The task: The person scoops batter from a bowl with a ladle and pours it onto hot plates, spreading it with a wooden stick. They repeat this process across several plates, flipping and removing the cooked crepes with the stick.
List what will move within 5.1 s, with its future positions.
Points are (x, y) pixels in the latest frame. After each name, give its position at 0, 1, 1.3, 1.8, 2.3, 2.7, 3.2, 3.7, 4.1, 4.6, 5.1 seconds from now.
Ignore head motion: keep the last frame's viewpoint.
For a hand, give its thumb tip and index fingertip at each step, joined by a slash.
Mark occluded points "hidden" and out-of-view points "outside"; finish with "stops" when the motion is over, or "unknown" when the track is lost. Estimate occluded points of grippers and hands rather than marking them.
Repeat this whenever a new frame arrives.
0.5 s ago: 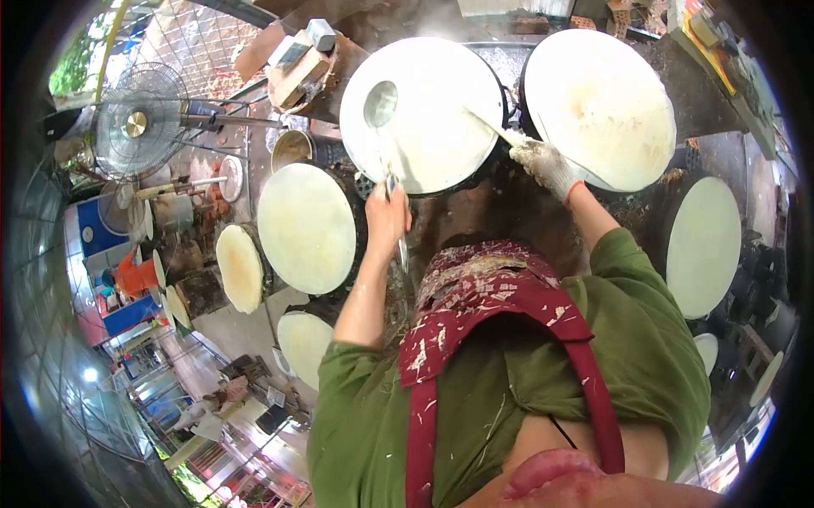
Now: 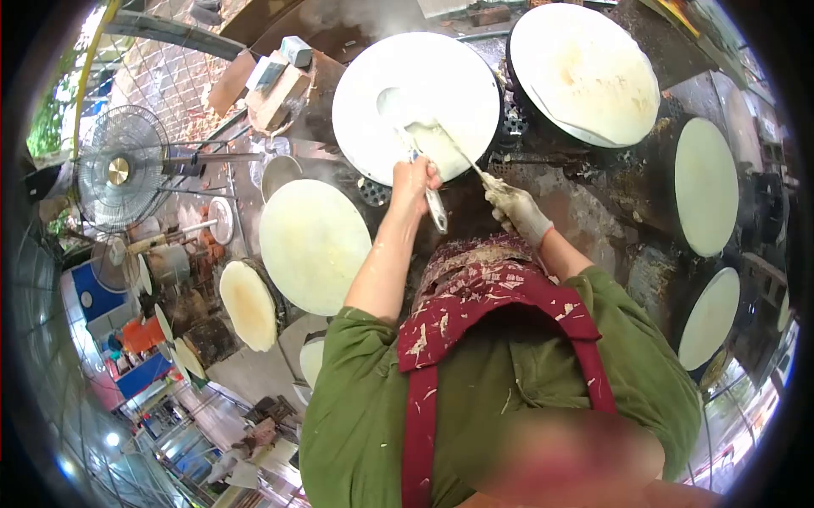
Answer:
metal ladle: (415, 155) (375, 199) (422, 205) (440, 245) (473, 254) (529, 283) (636, 403) (650, 428) (666, 408) (674, 390) (677, 371)
long flat wooden stick: (473, 166) (557, 149) (573, 122) (668, 17) (758, 205) (764, 366) (667, 472) (667, 470) (672, 417) (656, 404) (670, 377)
large crepe with browned patches: (584, 74) (584, 74) (584, 74) (606, 19) (687, 168) (704, 312) (691, 413) (676, 419) stops
left hand: (428, 159)/(428, 162) (365, 216)/(384, 213) (407, 232)/(428, 224) (431, 274)/(452, 261) (459, 268)/(477, 270) (509, 292)/(523, 294) (625, 407)/(630, 411) (637, 436)/(642, 437) (656, 414)/(655, 417) (666, 392)/(666, 399) (669, 374)/(668, 380)
right hand: (489, 196)/(487, 193) (567, 166)/(572, 134) (602, 132)/(593, 111) (671, 22)/(666, 6) (762, 234)/(769, 218) (741, 377)/(757, 358) (674, 466)/(678, 462) (661, 464)/(661, 465) (646, 438)/(656, 437) (627, 431)/(636, 430) (648, 407)/(660, 400)

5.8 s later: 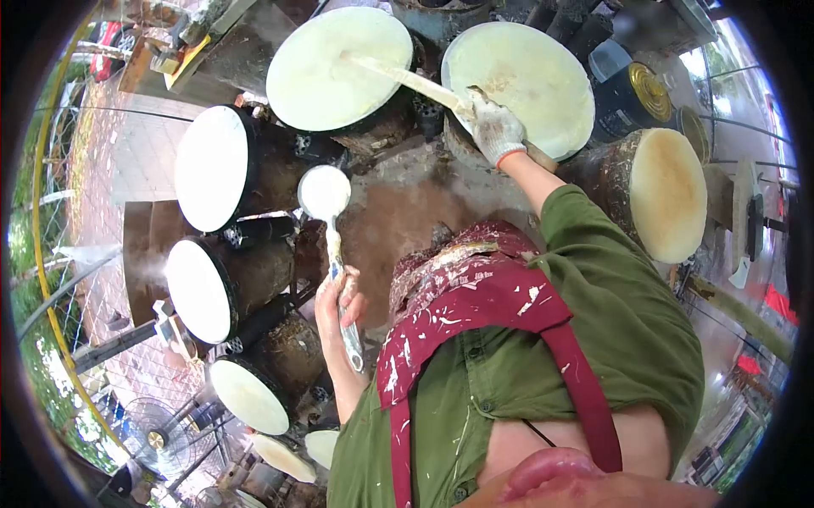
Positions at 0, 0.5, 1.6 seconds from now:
metal ladle: (334, 257) (335, 247) (536, 285)
long flat wooden stick: (445, 98) (599, 6) hidden
large pale crepe: (521, 86) (564, 55) (659, 188)
left hand: (336, 271)/(352, 271) (336, 264)/(352, 262) (528, 315)/(541, 305)
right hand: (476, 119)/(477, 95) (596, 28)/(596, 12) (690, 239)/(697, 235)

